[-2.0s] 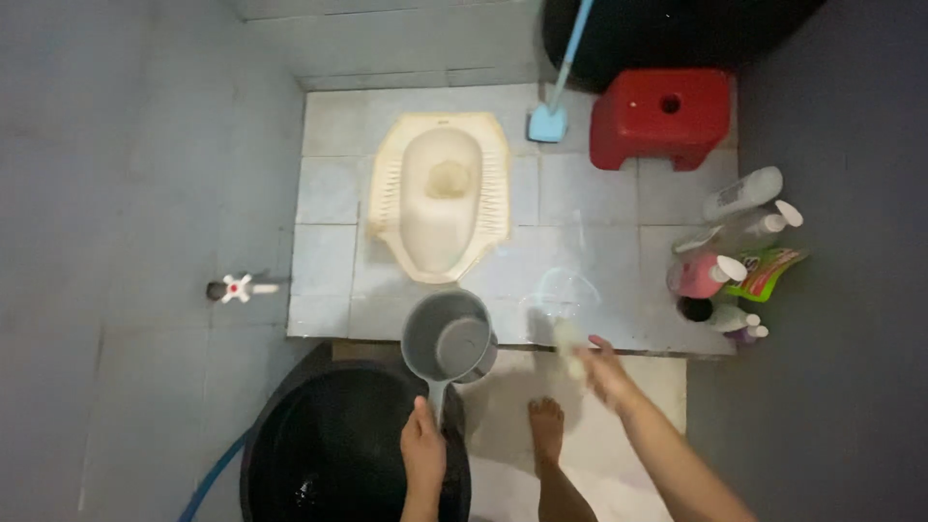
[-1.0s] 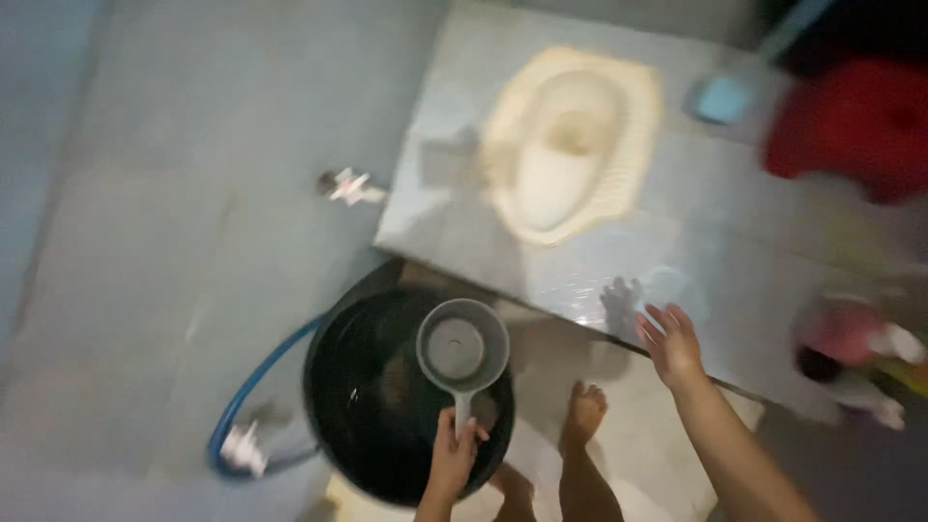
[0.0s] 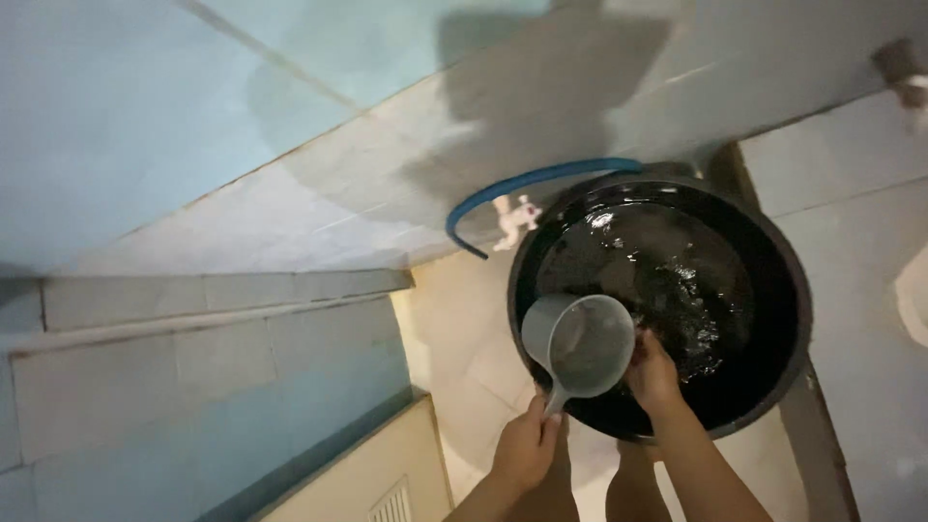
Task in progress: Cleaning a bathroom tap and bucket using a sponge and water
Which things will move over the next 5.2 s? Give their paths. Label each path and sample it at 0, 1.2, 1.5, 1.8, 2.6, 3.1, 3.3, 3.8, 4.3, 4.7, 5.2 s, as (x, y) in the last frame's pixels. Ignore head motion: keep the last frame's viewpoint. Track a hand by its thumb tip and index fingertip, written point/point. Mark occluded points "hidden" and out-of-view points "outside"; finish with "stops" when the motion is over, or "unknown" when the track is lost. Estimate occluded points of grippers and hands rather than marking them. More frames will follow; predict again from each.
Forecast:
gray plastic water dipper: (580, 345) (448, 380) (450, 382) (463, 372) (451, 377) (422, 385) (425, 387) (440, 385) (432, 381) (418, 377) (420, 376)
left hand: (557, 415)/(551, 397) (458, 451)/(469, 454) (460, 451)/(474, 455) (467, 444)/(476, 453) (462, 460)/(458, 449) (430, 461)/(439, 459) (433, 463)/(444, 464) (445, 465)/(456, 462) (445, 460)/(449, 455) (444, 459)/(433, 449) (425, 446)/(442, 442)
right hand: (646, 331)/(632, 333) (632, 252)/(630, 252) (612, 264)/(610, 258) (583, 309)/(572, 296) (518, 327)/(512, 332) (528, 283)/(521, 287) (525, 268)/(504, 241) (515, 264)/(559, 226) (488, 334)/(496, 334) (470, 339)/(466, 348) (487, 328)/(480, 325)

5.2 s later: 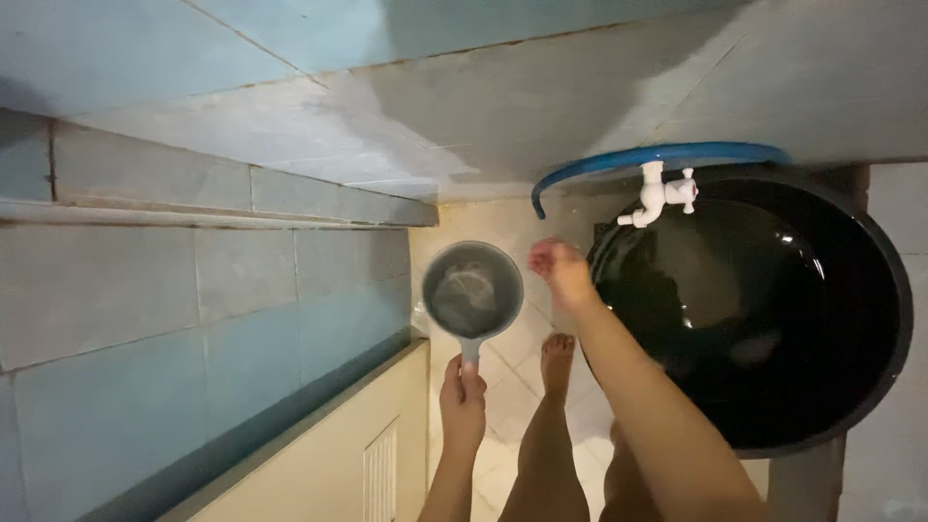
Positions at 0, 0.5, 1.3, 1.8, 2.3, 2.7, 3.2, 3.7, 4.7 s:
gray plastic water dipper: (473, 293) (615, 237) (681, 217) (679, 215) (681, 221) (692, 220) (687, 218) (681, 212) (658, 217)
white plastic tap with curved spout: (660, 194) (704, 191) (698, 189) (704, 189) (715, 194) (722, 188) stops
left hand: (469, 365)/(481, 362) (580, 296)/(571, 292) (630, 243)/(625, 264) (625, 250)/(623, 269) (624, 251)/(622, 272) (623, 250)/(621, 281) (617, 250)/(615, 282) (613, 257)/(608, 276) (595, 263)/(598, 280)
right hand: (549, 257)/(542, 253) (742, 183)/(747, 173) (697, 184)/(713, 173) (702, 191)/(711, 165) (703, 210)/(717, 174) (778, 219)/(801, 189) (759, 272)/(757, 256) (613, 220)/(651, 161) (685, 238)/(664, 253)

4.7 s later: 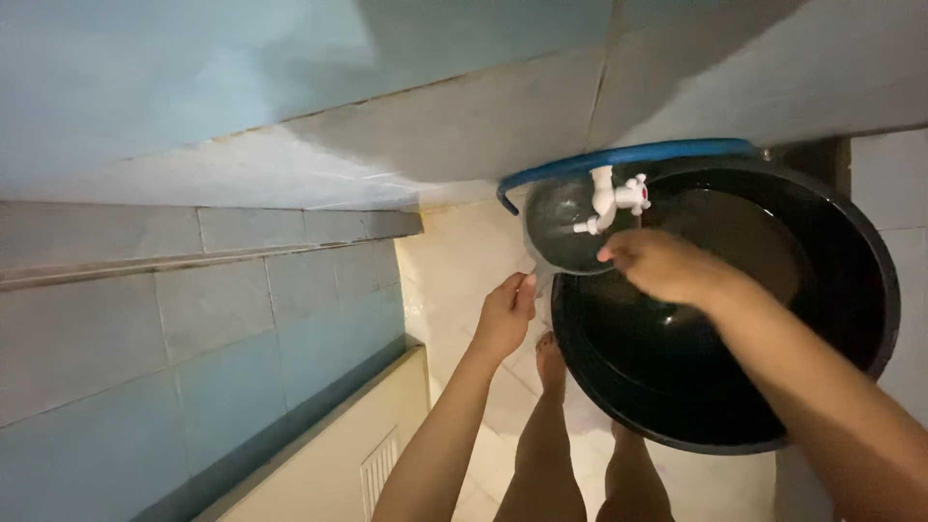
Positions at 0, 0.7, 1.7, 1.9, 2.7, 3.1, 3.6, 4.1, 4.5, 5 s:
gray plastic water dipper: (580, 225) (603, 224) (592, 216) (592, 217) (606, 222) (602, 221) (611, 217) (602, 219) (600, 217) (594, 212)
left hand: (530, 279)/(540, 293) (546, 282)/(553, 291) (543, 276)/(553, 286) (545, 279)/(554, 287) (549, 282)/(556, 297) (547, 279)/(558, 296) (556, 282)/(562, 293) (550, 279)/(560, 292) (546, 279)/(555, 299) (544, 277)/(555, 291)
right hand: (605, 241)/(593, 257) (588, 235)/(598, 244) (621, 194)/(640, 176) (617, 184)/(638, 180) (596, 225)/(602, 233) (597, 208)/(580, 217) (606, 238)/(609, 227) (625, 191)/(619, 206) (633, 163)/(625, 170) (623, 173)/(644, 166)

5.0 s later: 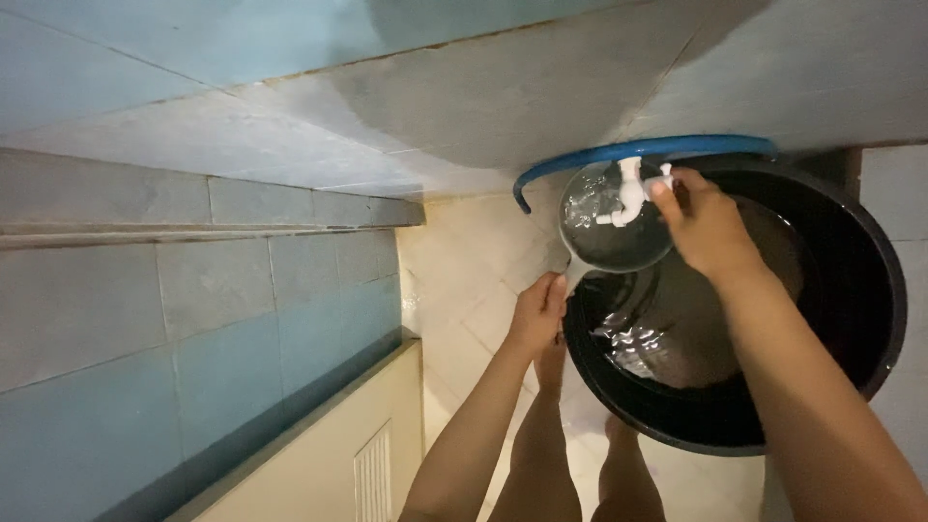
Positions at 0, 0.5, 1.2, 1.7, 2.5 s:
gray plastic water dipper: (616, 219) (555, 262) (466, 295) (453, 305) (601, 218)
white plastic tap with curved spout: (635, 193) (651, 199) (669, 197) (701, 160) (701, 160)
large black bucket: (734, 304) (734, 304) (734, 304) (734, 304) (861, 311)
left hand: (560, 278)/(569, 293) (511, 323)/(524, 333) (449, 343)/(460, 350) (464, 341)/(456, 347) (594, 322)/(578, 291)
right hand: (655, 182)/(671, 179) (655, 191)/(678, 186) (628, 239)/(685, 184) (676, 347)/(725, 312) (809, 417)/(867, 399)

